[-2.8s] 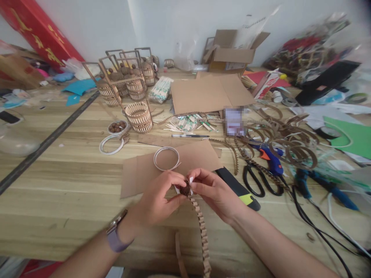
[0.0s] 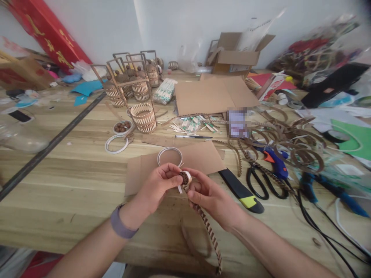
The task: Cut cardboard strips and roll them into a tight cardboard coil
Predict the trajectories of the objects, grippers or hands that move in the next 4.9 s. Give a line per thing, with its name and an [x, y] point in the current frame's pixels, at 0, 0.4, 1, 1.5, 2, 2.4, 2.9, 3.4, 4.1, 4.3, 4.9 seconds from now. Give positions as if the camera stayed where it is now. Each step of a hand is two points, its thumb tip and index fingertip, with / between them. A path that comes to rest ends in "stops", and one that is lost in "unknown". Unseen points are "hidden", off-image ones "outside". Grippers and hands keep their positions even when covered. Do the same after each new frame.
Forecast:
corrugated cardboard strip coil: [185, 179] [184, 181] [187, 183] [186, 184] [187, 185] [188, 184] [189, 184] [190, 195] [184, 183] [182, 178] [185, 184]
white tape backing strip: [188, 177] [189, 178] [191, 180] [190, 181] [191, 181] [192, 181] [194, 183] [207, 164] [237, 165] stops
left hand: [186, 178]/[179, 173] [187, 179]/[178, 177] [190, 182]/[183, 181] [189, 183]/[184, 182] [188, 183]/[184, 182] [189, 181]/[184, 180] [191, 182]/[185, 181] [193, 193]/[174, 185] [185, 181]/[169, 178] [184, 177]/[169, 175] [187, 181]/[168, 178]
right hand: [186, 190]/[180, 171] [186, 188]/[181, 174] [195, 182]/[191, 184] [195, 182]/[191, 186] [195, 183]/[191, 187] [197, 181]/[192, 184] [199, 182]/[197, 188] [215, 166]/[214, 169] [243, 149]/[237, 150] [212, 171]/[208, 168] [198, 195]/[196, 197]

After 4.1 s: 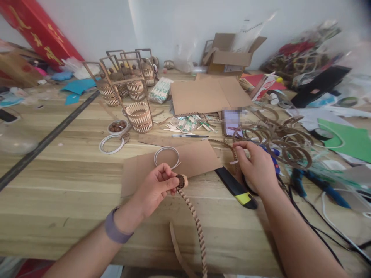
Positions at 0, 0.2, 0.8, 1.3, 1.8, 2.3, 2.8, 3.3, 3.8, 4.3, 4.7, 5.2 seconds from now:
corrugated cardboard strip coil: [181, 181] [180, 177] [182, 183] [186, 193] [187, 196] [185, 188] [184, 185] [186, 194] [188, 202] [185, 185] [186, 195] [186, 202]
left hand: [183, 179]/[167, 177] [181, 176]/[166, 175] [185, 179]/[166, 178] [185, 190]/[166, 186] [183, 193]/[169, 194] [175, 190]/[171, 196] [188, 183]/[188, 185] [192, 189]/[189, 195] [197, 202]/[192, 204] [187, 186]/[187, 181] [191, 192]/[190, 184] [191, 198]/[187, 187]
right hand: [238, 148]/[233, 148] [209, 169]/[205, 167] [196, 194]/[194, 196] [194, 196]/[193, 196] [191, 196]/[190, 199] [190, 191]/[184, 191] [191, 184]/[190, 184] [195, 185]/[194, 189] [185, 195]/[188, 198] [189, 184]/[191, 189] [187, 191]/[188, 189] [188, 196]/[186, 196]

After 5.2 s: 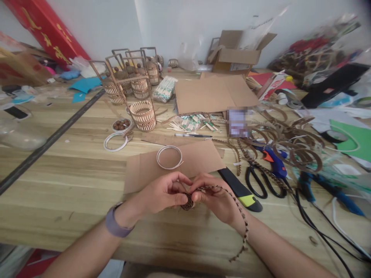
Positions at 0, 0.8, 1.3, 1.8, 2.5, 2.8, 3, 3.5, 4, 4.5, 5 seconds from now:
corrugated cardboard strip coil: [187, 202] [185, 190] [184, 201] [182, 191] [189, 184] [189, 185] [190, 185] [190, 183] [189, 185] [187, 183] [189, 186]
left hand: [192, 198]/[189, 187] [192, 186]/[186, 181] [196, 209]/[195, 188] [188, 196]/[190, 168] [188, 186]/[191, 187] [187, 185]/[189, 191] [187, 187]/[191, 190] [189, 184]/[191, 174] [184, 187]/[189, 191] [182, 186]/[190, 175] [185, 186]/[191, 188]
right hand: [190, 196]/[188, 196] [192, 196]/[190, 193] [184, 204]/[188, 193] [187, 192]/[183, 191] [191, 182]/[193, 187] [192, 182]/[196, 191] [192, 184]/[191, 188] [192, 182]/[198, 189] [192, 185]/[193, 193] [193, 185]/[191, 189] [192, 182]/[194, 192]

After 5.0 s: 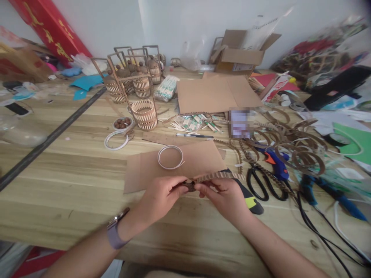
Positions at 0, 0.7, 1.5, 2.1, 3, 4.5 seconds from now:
corrugated cardboard strip coil: [190, 186] [188, 182] [188, 184] [185, 182] [177, 185] [184, 191]
white double-sided tape roll: [170, 158] [170, 158] [170, 158] [170, 158] [180, 159] [183, 163]
left hand: [186, 186]/[191, 189] [186, 183]/[190, 175] [182, 184]/[193, 178] [185, 185]/[189, 173] [182, 194]/[183, 180] [187, 199]/[188, 186]
right hand: [193, 183]/[195, 192] [193, 181]/[196, 190] [192, 185]/[191, 188] [190, 184]/[191, 188] [190, 164]/[184, 166] [205, 167]/[200, 166]

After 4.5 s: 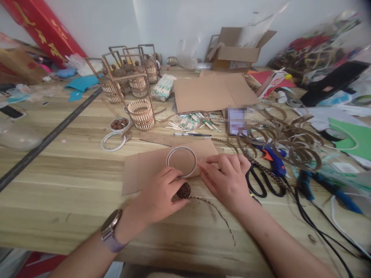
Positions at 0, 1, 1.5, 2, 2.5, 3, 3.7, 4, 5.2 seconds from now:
corrugated cardboard strip coil: [183, 191] [189, 191] [183, 181] [186, 180] [186, 180] [186, 182] [185, 182] stops
white double-sided tape roll: [181, 162] [183, 163] [175, 150] [171, 151] stops
short piece of white tape: hidden [202, 164] [227, 147] [196, 177] [193, 180] [193, 181] [191, 179] [192, 183] [188, 177]
left hand: [187, 198]/[187, 186] [196, 198]/[195, 184] [186, 190]/[187, 175] [191, 189]/[189, 171] [194, 191]/[190, 170] [193, 192]/[191, 172] [192, 191]/[190, 173] [189, 191]/[190, 174] [187, 186]/[185, 174]
right hand: [204, 166]/[199, 166] [208, 161]/[207, 165] [227, 147]/[228, 149] [199, 176]/[199, 178] [195, 180]/[196, 180] [194, 179]/[195, 179] [193, 181]/[190, 182] [188, 186]/[186, 181] [193, 183]/[188, 184]

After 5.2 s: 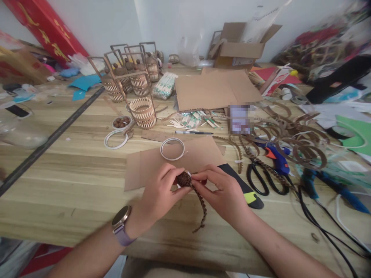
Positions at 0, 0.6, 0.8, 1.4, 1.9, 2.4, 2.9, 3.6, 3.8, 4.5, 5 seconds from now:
left hand: [188, 183]/[186, 171] [187, 183]/[186, 173] [186, 183]/[186, 173] [185, 184]/[185, 174] [185, 184]/[186, 174] [186, 185]/[186, 175] [185, 181]/[183, 175] [183, 180]/[181, 175] [182, 179]/[181, 176] [183, 183]/[180, 181] [184, 184]/[180, 179]

